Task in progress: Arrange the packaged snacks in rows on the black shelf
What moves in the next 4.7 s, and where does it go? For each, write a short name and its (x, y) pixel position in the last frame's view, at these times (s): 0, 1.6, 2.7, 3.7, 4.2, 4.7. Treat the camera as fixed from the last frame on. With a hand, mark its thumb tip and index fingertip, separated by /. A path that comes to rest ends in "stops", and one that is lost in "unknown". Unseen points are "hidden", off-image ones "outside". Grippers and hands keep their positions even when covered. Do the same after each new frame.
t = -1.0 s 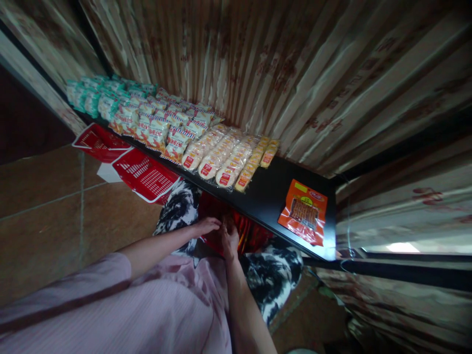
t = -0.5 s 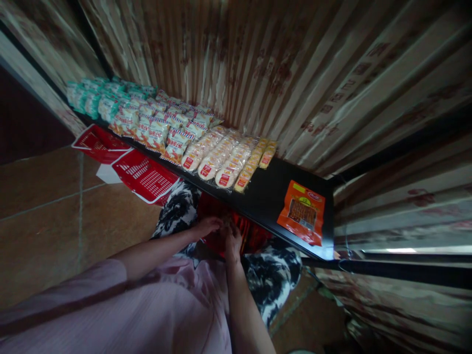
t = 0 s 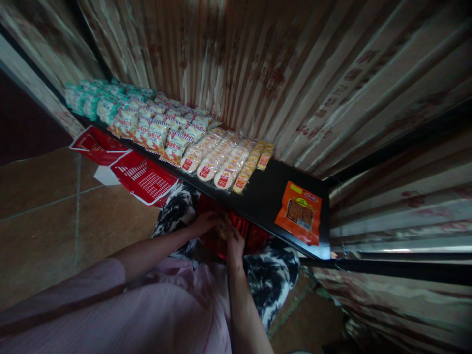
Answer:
small yellow snack packet: (223, 230) (230, 229) (251, 218) (263, 199) (266, 191) (267, 181)
left hand: (220, 221)/(222, 217) (223, 224)/(228, 235) (249, 222)/(245, 222) (254, 207)/(259, 204) (257, 204)/(257, 194) (264, 193)/(266, 186)
right hand: (229, 228)/(226, 224) (243, 231)/(239, 223) (254, 228)/(254, 219) (263, 206)/(266, 202) (267, 198)/(269, 193) (267, 189)/(270, 185)

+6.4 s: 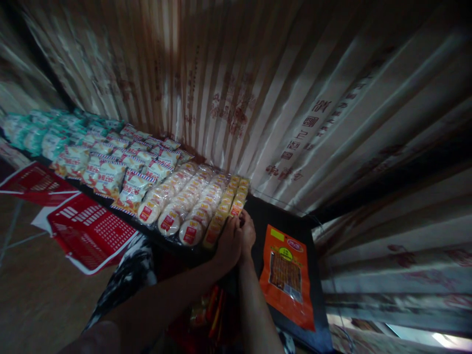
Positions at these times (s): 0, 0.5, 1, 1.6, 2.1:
right hand: (238, 218)/(241, 210) (244, 218)/(244, 212) (247, 217)/(246, 210) (247, 213)/(249, 203) (245, 209)/(249, 198)

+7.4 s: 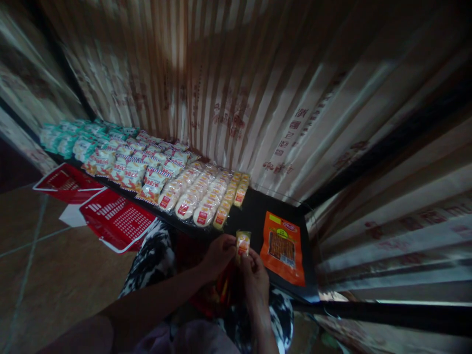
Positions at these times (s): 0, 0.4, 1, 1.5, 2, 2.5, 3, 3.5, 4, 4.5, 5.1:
small yellow snack packet: (243, 244) (242, 235) (242, 225) (242, 213) (240, 206) stops
left hand: (233, 250)/(239, 244) (234, 243)/(239, 236) (239, 236)/(242, 227) (243, 227)/(245, 221) (244, 225)/(244, 215) stops
right hand: (244, 254)/(244, 248) (245, 244)/(244, 241) (243, 234)/(245, 230) (243, 222)/(245, 217) (241, 215)/(242, 209) (239, 212)/(241, 206) (241, 213)/(241, 208) (243, 213)/(241, 205) (244, 213)/(242, 206) (243, 211)/(242, 203) (244, 209)/(245, 202)

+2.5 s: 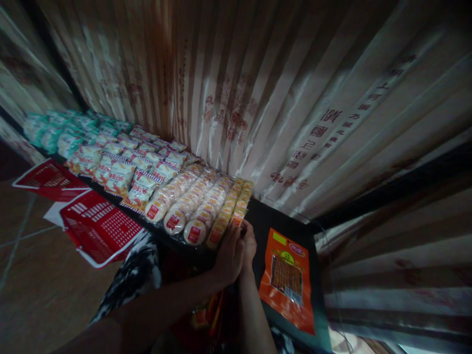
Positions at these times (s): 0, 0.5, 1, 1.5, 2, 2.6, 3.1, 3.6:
left hand: (243, 242)/(246, 228) (242, 244)/(243, 229) (243, 243)/(244, 229) (243, 244)/(245, 229) (243, 244)/(246, 230) (243, 244)/(244, 229) (243, 244)/(243, 229) (247, 257)/(253, 244)
right hand: (238, 230)/(241, 221) (240, 231)/(241, 223) (242, 231)/(241, 220) (244, 230)/(241, 220) (243, 228)/(242, 217) (244, 226)/(246, 215) (244, 226)/(245, 213) (249, 241)/(248, 230)

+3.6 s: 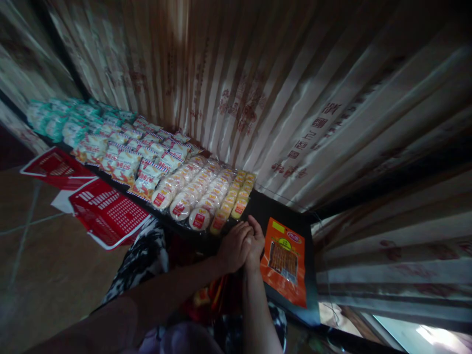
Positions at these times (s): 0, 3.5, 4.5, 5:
small yellow snack packet: hidden (201, 260) (199, 274) (199, 285)
right hand: (250, 228)/(249, 218) (198, 275)/(203, 258) unknown

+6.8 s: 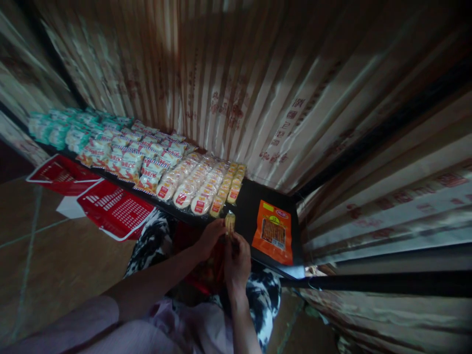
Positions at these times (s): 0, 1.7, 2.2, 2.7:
small yellow snack packet: (230, 223) (234, 200) stops
left hand: (231, 230)/(232, 227) (240, 213)/(239, 201) (239, 214)/(241, 202) (238, 218)/(243, 206)
right hand: (230, 241)/(232, 235) (237, 210)/(236, 207) stops

